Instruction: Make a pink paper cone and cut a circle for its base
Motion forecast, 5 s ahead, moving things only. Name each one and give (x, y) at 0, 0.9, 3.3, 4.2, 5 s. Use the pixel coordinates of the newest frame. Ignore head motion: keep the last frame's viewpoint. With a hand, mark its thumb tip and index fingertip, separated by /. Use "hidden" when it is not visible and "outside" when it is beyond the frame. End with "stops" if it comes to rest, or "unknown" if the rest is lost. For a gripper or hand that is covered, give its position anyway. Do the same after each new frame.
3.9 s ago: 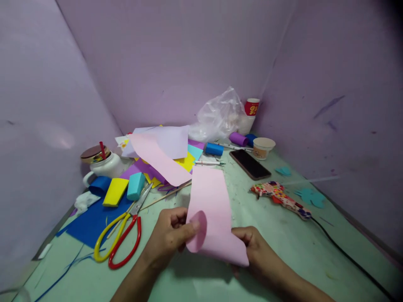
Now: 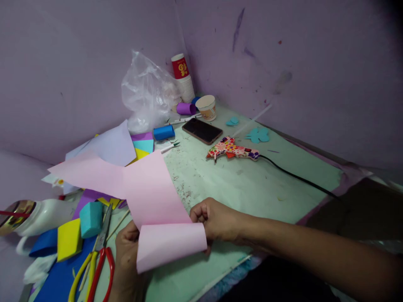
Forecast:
pink paper strip with rolled end: (162, 220) (174, 208) (140, 216) (167, 213) (164, 214)
left hand: (156, 235)/(150, 219) (106, 249)/(131, 229) (149, 231)/(145, 230) (151, 237)/(152, 243) (149, 246)/(146, 254)
right hand: (195, 246)/(190, 236) (181, 256)/(185, 245) (185, 230)/(186, 225) (197, 240)/(196, 242) (192, 243)/(198, 248)

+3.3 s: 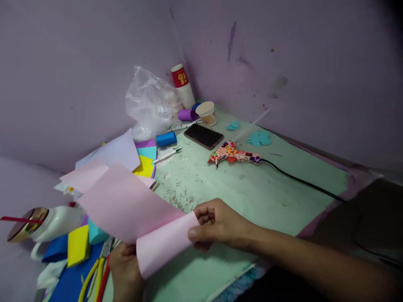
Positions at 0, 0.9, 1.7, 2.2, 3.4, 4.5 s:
pink paper strip with rolled end: (144, 222) (169, 219) (167, 221) (170, 217) (142, 235) (153, 219)
left hand: (153, 237)/(149, 237) (154, 244)/(155, 250) (152, 253)/(150, 261) (151, 247)/(153, 262) (140, 239)/(140, 240) (163, 239)/(160, 222)
right hand: (186, 237)/(188, 232) (200, 247)/(199, 249) (195, 250)/(200, 255) (198, 245)/(199, 249) (186, 236)/(188, 233) (186, 237)/(179, 221)

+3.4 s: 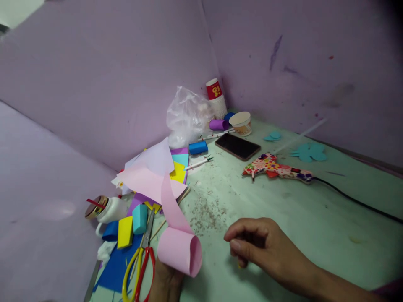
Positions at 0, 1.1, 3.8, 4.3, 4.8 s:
pink paper strip with rolled end: (178, 235) (191, 222) hidden hidden hidden
white marker with green tip: (199, 163) (199, 163) (272, 158) (235, 176) (226, 170)
left hand: (177, 238)/(176, 239) (198, 244)/(195, 226) unknown
right hand: (227, 246)/(226, 244) (225, 247)/(218, 230) (251, 172)/(254, 172) (236, 176)/(222, 174) (207, 204)/(204, 208)

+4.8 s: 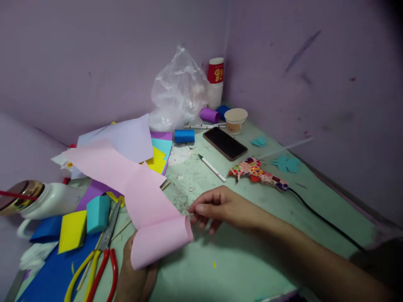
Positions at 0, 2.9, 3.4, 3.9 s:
floral patterned hot glue gun: (257, 173) (257, 230) (255, 251) (239, 250)
right hand: (195, 209)/(189, 212) (277, 248)/(252, 225) (278, 269)/(243, 249) (262, 256)/(234, 260)

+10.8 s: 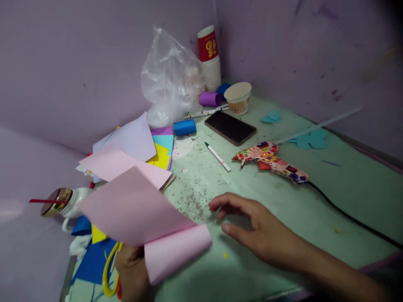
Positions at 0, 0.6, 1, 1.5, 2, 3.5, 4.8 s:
pink paper strip with rolled end: hidden (186, 224) (189, 219) (190, 242) (181, 238) (205, 240) (216, 228)
right hand: (223, 229)/(208, 211) (210, 262)/(194, 221) (214, 235)/(206, 235) (186, 230)/(160, 205) (183, 220)/(178, 219) (199, 216)/(194, 203) (210, 224)/(191, 233)

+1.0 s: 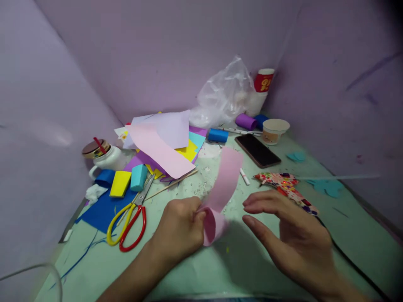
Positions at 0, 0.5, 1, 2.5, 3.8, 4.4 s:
pink paper strip with rolled end: (219, 201) (215, 218) (208, 212) (221, 225) (238, 217) (221, 226)
left hand: (199, 211)/(195, 226) (208, 214)/(212, 216) (192, 206)/(200, 198) (188, 200)/(184, 186) (184, 214)/(176, 196) (186, 222)/(189, 218)
right hand: (247, 215)/(246, 209) (214, 208)/(196, 182) (215, 199)/(208, 198) (220, 205)/(215, 195) (232, 213)/(211, 215) (219, 223)/(202, 220)

